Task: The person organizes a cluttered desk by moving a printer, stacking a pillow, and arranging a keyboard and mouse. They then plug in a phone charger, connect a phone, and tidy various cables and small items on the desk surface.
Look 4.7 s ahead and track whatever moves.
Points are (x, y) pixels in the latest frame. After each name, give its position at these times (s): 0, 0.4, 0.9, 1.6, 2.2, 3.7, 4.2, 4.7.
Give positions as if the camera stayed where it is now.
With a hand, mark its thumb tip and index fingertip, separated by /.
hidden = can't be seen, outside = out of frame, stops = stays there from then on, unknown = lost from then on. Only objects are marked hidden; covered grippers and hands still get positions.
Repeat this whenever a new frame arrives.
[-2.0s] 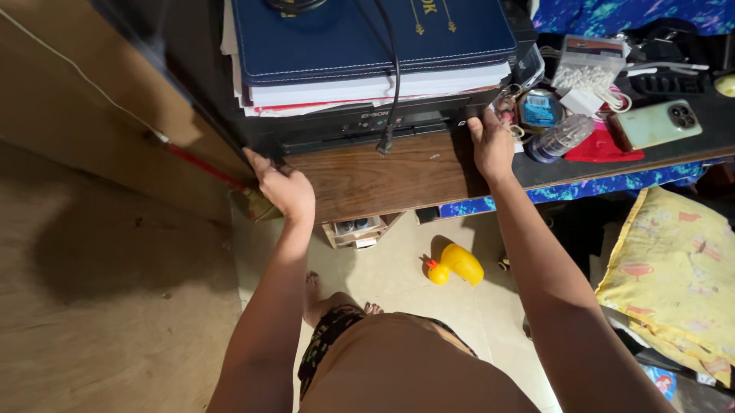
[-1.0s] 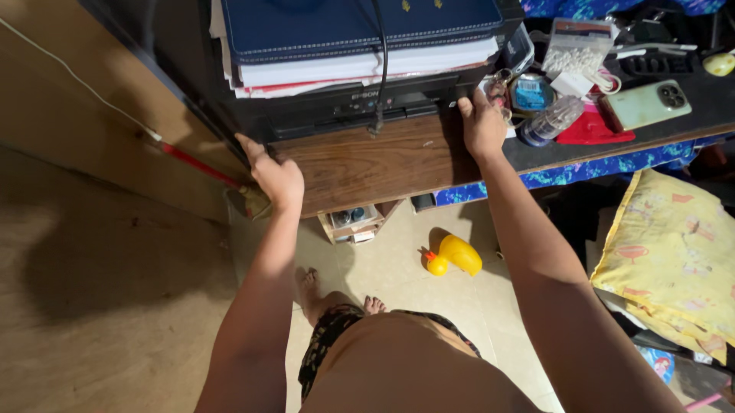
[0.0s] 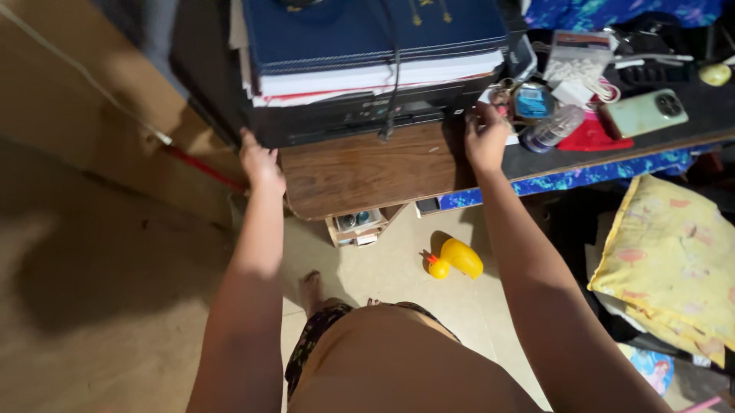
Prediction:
black Epson printer: (370, 108) (350, 33) stops
left hand: (243, 130)/(253, 126) (270, 146)/(241, 142) (358, 164)/(344, 146) (280, 164)/(266, 160) (221, 60)/(220, 35) outside outside (210, 35)/outside
right hand: (472, 115)/(475, 106) (490, 111)/(491, 89) (531, 22)/outside (512, 17)/(521, 13) (551, 19)/(553, 16) outside outside outside

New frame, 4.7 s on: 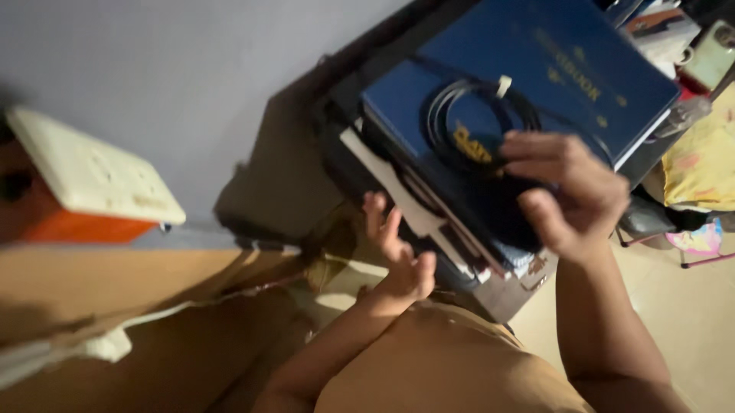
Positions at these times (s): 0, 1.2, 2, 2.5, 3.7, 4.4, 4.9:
left hand: (426, 251)/(395, 207) (594, 284)/(582, 266) (545, 285)/(495, 282) (545, 271)/(488, 270) (581, 300)/(560, 262) (681, 241)/(684, 235) outside
right hand: (523, 187)/(516, 165) (618, 297)/(607, 305) (599, 165)/(648, 120) (598, 164)/(654, 117) (568, 251)/(575, 223) (671, 202)/(670, 202) (698, 202)/(657, 213)

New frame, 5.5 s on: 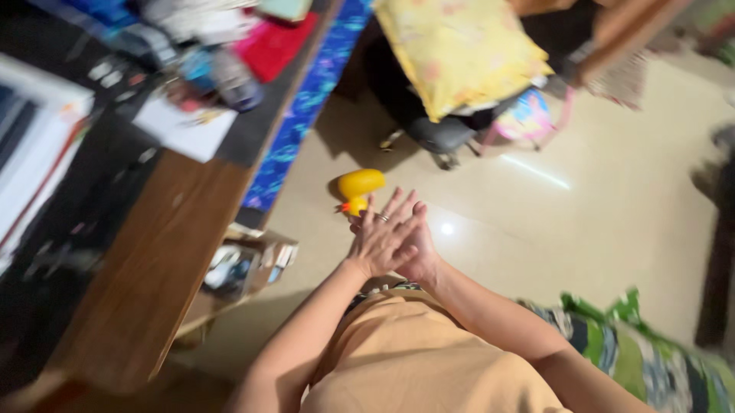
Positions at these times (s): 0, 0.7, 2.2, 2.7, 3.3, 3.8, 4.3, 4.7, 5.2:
yellow patterned pillow: (462, 48) (462, 48) (462, 13) (461, 6) outside outside (469, 57) (465, 47) (471, 49)
yellow patterned pillow: (504, 83) (504, 83) (504, 83) (493, 58) (469, 2) (469, 135) (380, 81) (383, 89) (394, 72)
left hand: (420, 251)/(424, 206) (437, 198)/(427, 164) (520, 52)/(517, 8) (490, 35)/(483, 32) outside outside (476, 68)/(476, 41) (484, 73)/(477, 51) (454, 106)/(434, 93)
right hand: (424, 203)/(373, 205) (500, 209)/(490, 215) (522, 41)/(507, 56) (510, 56)/(506, 60) (501, 9)/(506, 3) (485, 42)/(479, 39) (521, 68)/(507, 74) (511, 47)/(513, 48) (483, 55)/(480, 44)

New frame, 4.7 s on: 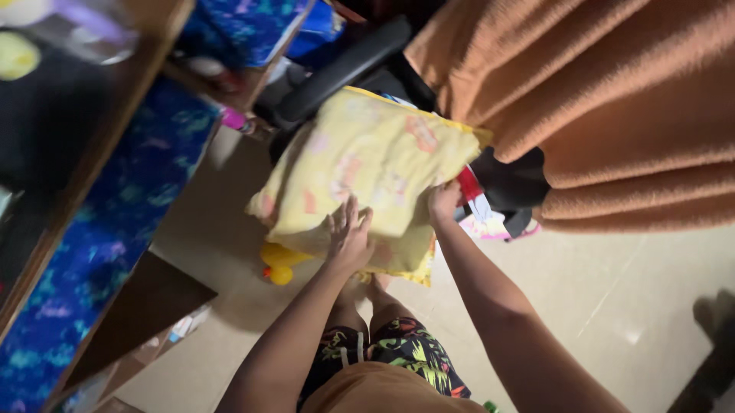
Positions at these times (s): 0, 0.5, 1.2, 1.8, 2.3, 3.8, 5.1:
yellow patterned pillow: (273, 201) (296, 275) stops
blue patterned cloth cover: (109, 218) (109, 218) (109, 218) (133, 237) (125, 332) (220, 371) (207, 353)
sliding keyboard tray: (119, 266) (119, 266) (119, 266) (119, 266) (119, 266) (173, 293) (160, 310)
left hand: (370, 239)/(368, 207) (311, 288)/(295, 260) (198, 408)/(192, 383) outside outside (141, 412)/(138, 400) (128, 407)/(125, 400)
right hand: (443, 178)/(451, 174) (378, 210)/(381, 191) (197, 323)/(208, 316) (123, 256)/(139, 260) (169, 357)/(178, 356) (192, 313)/(196, 315) (198, 318)/(187, 303)

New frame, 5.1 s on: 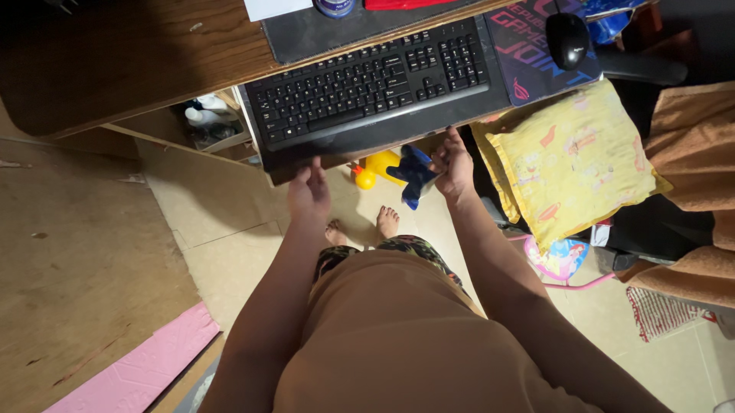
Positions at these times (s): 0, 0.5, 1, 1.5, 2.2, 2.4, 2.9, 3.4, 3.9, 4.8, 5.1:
blue patterned cloth cover: (413, 174) (418, 172) (438, 167) (454, 159) (472, 170) (501, 160) (525, 138) (517, 143) (549, 172) (565, 175) (534, 171)
black keyboard: (370, 89) (370, 89) (370, 89) (370, 91) (384, 99) (393, 88) (392, 95) (382, 88) stops
black computer mouse: (567, 40) (567, 40) (567, 40) (567, 40) (567, 40) (567, 40) (552, 34) (547, 50) stops
left hand: (306, 168)/(304, 161) (320, 160)/(319, 164) (323, 165)/(325, 168) (285, 161)/(252, 137) (343, 165)/(305, 132) (393, 152)/(368, 113) (436, 149)/(426, 117) (459, 158)/(456, 127) (509, 164)/(506, 159) (526, 156)/(525, 177) (515, 164)/(508, 170)
right hand: (450, 142)/(447, 125) (454, 113)/(455, 122) (457, 118)/(456, 124) (474, 98)/(489, 75) (503, 102)/(517, 95) (543, 79)/(566, 75) (531, 58)/(566, 41) (583, 65)/(561, 77) (656, 113)/(609, 116) (631, 155)/(602, 152) (546, 163)/(539, 169)

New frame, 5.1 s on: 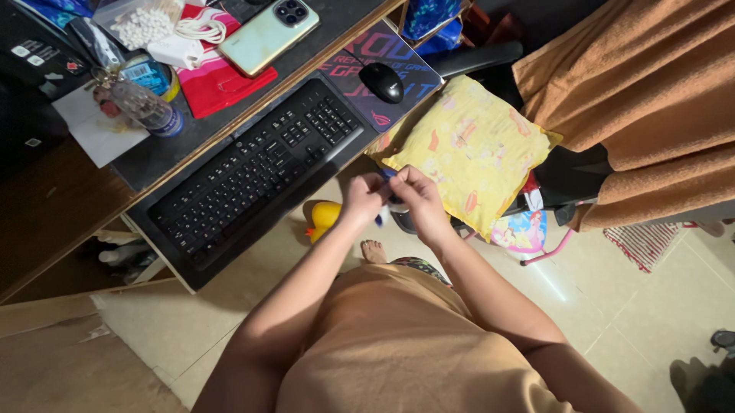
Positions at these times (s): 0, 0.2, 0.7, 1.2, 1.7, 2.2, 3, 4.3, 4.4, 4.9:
blue patterned cloth cover: (388, 189) (383, 193) (302, 257) (316, 219) (287, 195) (263, 152) (247, 120) (231, 119) stops
sliding keyboard tray: (308, 170) (308, 170) (308, 170) (308, 170) (308, 170) (308, 170) (308, 170) (301, 151) (295, 143) (280, 121)
left hand: (392, 183)/(389, 191) (386, 183)/(380, 183) (319, 193)/(322, 177) (252, 240)/(250, 228) (205, 248)/(192, 238) (164, 242)/(147, 246) (144, 192)/(105, 196) (286, 247)/(292, 243) (288, 247)/(294, 244) (280, 261)/(285, 255)
right hand: (397, 177)/(396, 184) (379, 171)/(387, 153) (332, 187)/(336, 191) (415, 171)/(409, 158) (474, 73)/(463, 67) (439, 32)/(440, 26) (352, 21)/(351, 15) (317, 174)/(310, 162) (311, 164)/(303, 151) (280, 133)/(277, 124)

